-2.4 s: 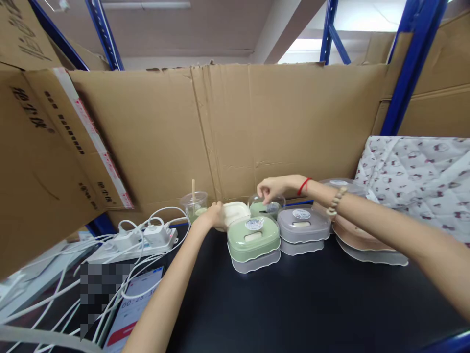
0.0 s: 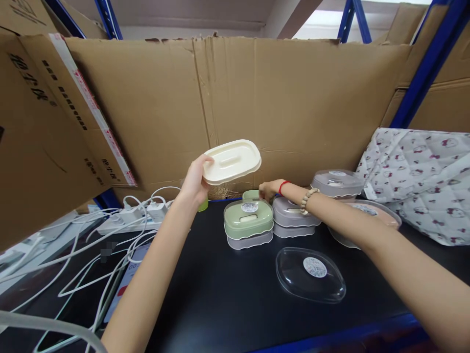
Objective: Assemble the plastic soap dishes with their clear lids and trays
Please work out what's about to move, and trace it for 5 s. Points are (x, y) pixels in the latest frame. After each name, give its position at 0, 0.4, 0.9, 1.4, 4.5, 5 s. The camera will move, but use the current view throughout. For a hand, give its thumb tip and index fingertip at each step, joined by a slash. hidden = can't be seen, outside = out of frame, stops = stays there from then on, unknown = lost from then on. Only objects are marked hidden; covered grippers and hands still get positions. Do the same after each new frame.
cream soap dish tray: (232, 161) (220, 163) (239, 178) (235, 159) (262, 166) (254, 157)
green slotted soap dish insert: (252, 196) (260, 172) (239, 167) (233, 155) (240, 165) (236, 158)
left hand: (215, 161)/(217, 154) (196, 155)/(207, 154) (228, 152)/(237, 159) (220, 150)/(221, 150) (248, 152)/(249, 159) (242, 139)/(246, 152)
right hand: (257, 204)/(262, 201) (265, 191)/(259, 183) (250, 193)/(249, 169) (234, 166)/(239, 136) unknown

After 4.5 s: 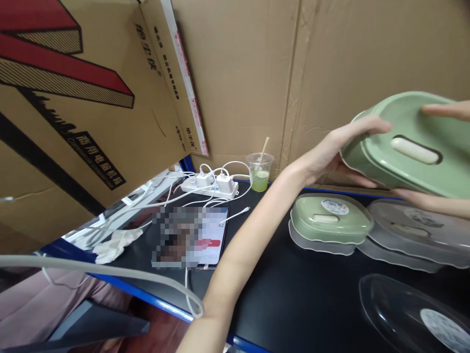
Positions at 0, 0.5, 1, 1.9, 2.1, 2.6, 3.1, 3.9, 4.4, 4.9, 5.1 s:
cream soap dish tray: (415, 152) (409, 135) (367, 145) (382, 170) (390, 162) (395, 150) (419, 139) (390, 157) (387, 167) (406, 159) (436, 158)
green slotted soap dish insert: (415, 145) (422, 130) (376, 136) (392, 159) (402, 153) (406, 142) (439, 133) (401, 149) (398, 160) (421, 152) (453, 150)
clear lid with sticker: (419, 319) (419, 319) (419, 319) (398, 150) (398, 143) (402, 131) (429, 126) (400, 137) (399, 146) (421, 139) (453, 134)
left hand: (383, 126)/(385, 139) (379, 103)/(376, 126) (344, 121)/(346, 119) (365, 112)/(379, 133) (380, 104)/(381, 118) (371, 104)/(362, 112) (417, 107)/(390, 111) (344, 125)/(375, 130) (344, 137)/(371, 136) (391, 109)/(392, 118) (416, 111)/(412, 119)

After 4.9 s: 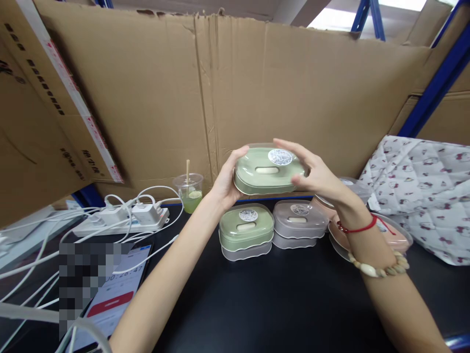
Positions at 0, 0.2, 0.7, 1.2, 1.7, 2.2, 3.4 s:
cream soap dish tray: (269, 176) (281, 174) (302, 211) hidden hidden hidden hidden
green slotted soap dish insert: (269, 172) (282, 170) (303, 207) (315, 208) (311, 207) (309, 202) (302, 194)
clear lid with sticker: (271, 163) (283, 160) (304, 199) (315, 200) (312, 199) (310, 195) (301, 187)
green soap dish with lid: (246, 230) (246, 230) (246, 230) (246, 230) (246, 230) (246, 230) (247, 221)
left hand: (252, 144)/(263, 147) (261, 147)/(272, 149) (302, 204)/(276, 186) (314, 225)/(308, 193) (289, 237)/(307, 195) (291, 232)/(310, 192) (239, 239)/(257, 206)
right hand: (284, 172)/(270, 144) (296, 148)/(285, 136) (316, 184)/(302, 183) (343, 248)/(350, 200) (361, 257)/(329, 208) (371, 246)/(337, 215) (293, 209)/(295, 178)

